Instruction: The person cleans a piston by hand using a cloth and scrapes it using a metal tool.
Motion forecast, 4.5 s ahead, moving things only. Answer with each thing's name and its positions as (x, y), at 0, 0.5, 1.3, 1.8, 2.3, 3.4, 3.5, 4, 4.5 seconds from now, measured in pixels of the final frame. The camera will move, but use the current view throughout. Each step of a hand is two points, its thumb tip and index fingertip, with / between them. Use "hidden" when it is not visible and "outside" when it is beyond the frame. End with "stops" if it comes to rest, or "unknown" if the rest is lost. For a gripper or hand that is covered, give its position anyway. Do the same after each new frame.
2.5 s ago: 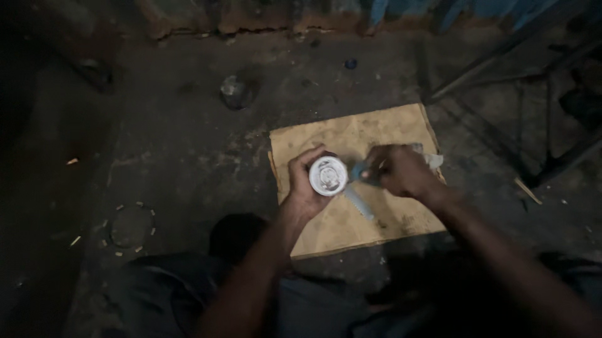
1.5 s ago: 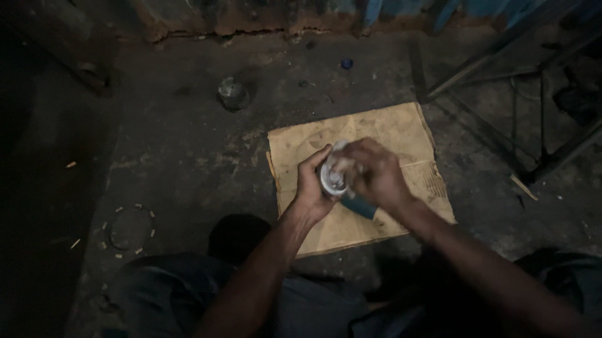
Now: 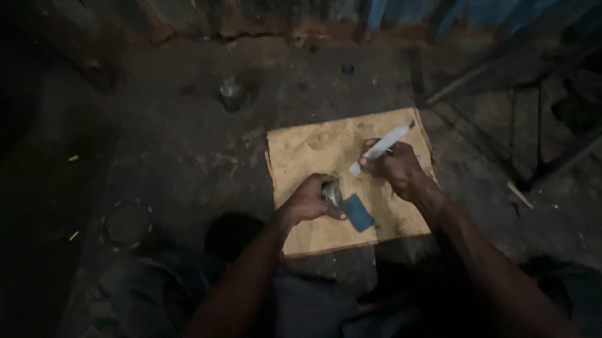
flat metal scraper blade: (384, 146) (353, 154) (345, 149) (338, 154) (347, 152) (358, 150) (353, 153) (336, 162) (349, 150)
left hand: (342, 219)/(340, 185) (328, 221)/(330, 182) (333, 210)/(328, 178) (332, 212)/(320, 185) (333, 211)/(325, 178) (334, 208)/(327, 181) (335, 209)/(327, 176) (333, 207)/(322, 184) (336, 212)/(324, 180)
right hand: (364, 159)/(367, 147) (336, 177)/(339, 169) (327, 175)/(333, 177) (325, 182)/(332, 184) (331, 178)/(337, 177) (335, 178)/(337, 177) (334, 179)/(335, 178) (328, 186)/(331, 187) (328, 177)/(337, 179)

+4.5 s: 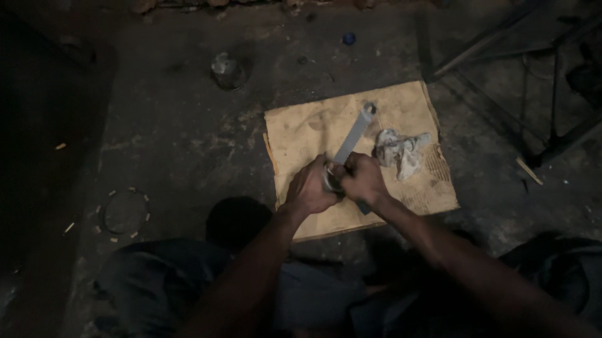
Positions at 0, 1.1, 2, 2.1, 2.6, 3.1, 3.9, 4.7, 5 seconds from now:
flat metal scraper blade: (354, 136) (354, 136) (349, 138) (362, 125) (345, 144) (338, 154) (335, 151) (342, 148) (392, 122)
left hand: (341, 201)/(328, 167) (341, 198)/(330, 164) (336, 201)/(330, 164) (336, 202)/(328, 165) (339, 199)/(328, 172) (335, 198)/(324, 175) (337, 195)/(327, 171) (338, 198)/(328, 172) (353, 186)/(338, 158)
right hand: (332, 165)/(341, 166) (336, 163)/(340, 168) (340, 173)/(345, 168) (345, 165)/(349, 160) (332, 177)/(335, 172) (333, 180)/(335, 176) (329, 180)/(335, 177) (337, 176)/(341, 171) (354, 141)/(353, 137)

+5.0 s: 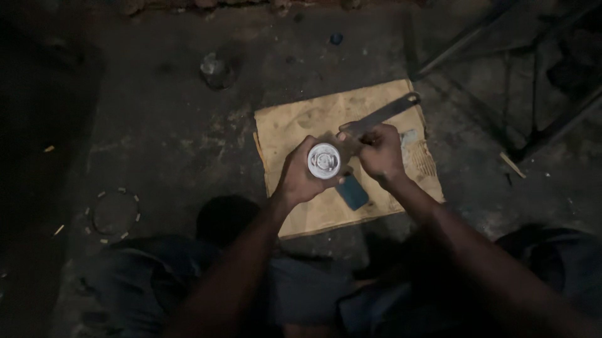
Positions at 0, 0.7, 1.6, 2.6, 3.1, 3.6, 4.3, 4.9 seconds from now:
flat metal scraper blade: (380, 115) (372, 120) (371, 119) (367, 138) (358, 162) (341, 171) (354, 172) (356, 177)
left hand: (344, 179)/(329, 152) (349, 171)/(328, 146) (351, 170)/(328, 148) (343, 182)/(330, 150) (334, 191)/(322, 159) (334, 188)/(322, 160) (326, 176)/(320, 159) (327, 178)/(320, 158)
right hand: (343, 135)/(343, 131) (332, 138)/(339, 147) (334, 140)/(344, 153) (360, 142)/(341, 127) (345, 156)/(347, 137) (333, 170)/(334, 163) (326, 175)/(330, 167) (327, 175)/(329, 171)

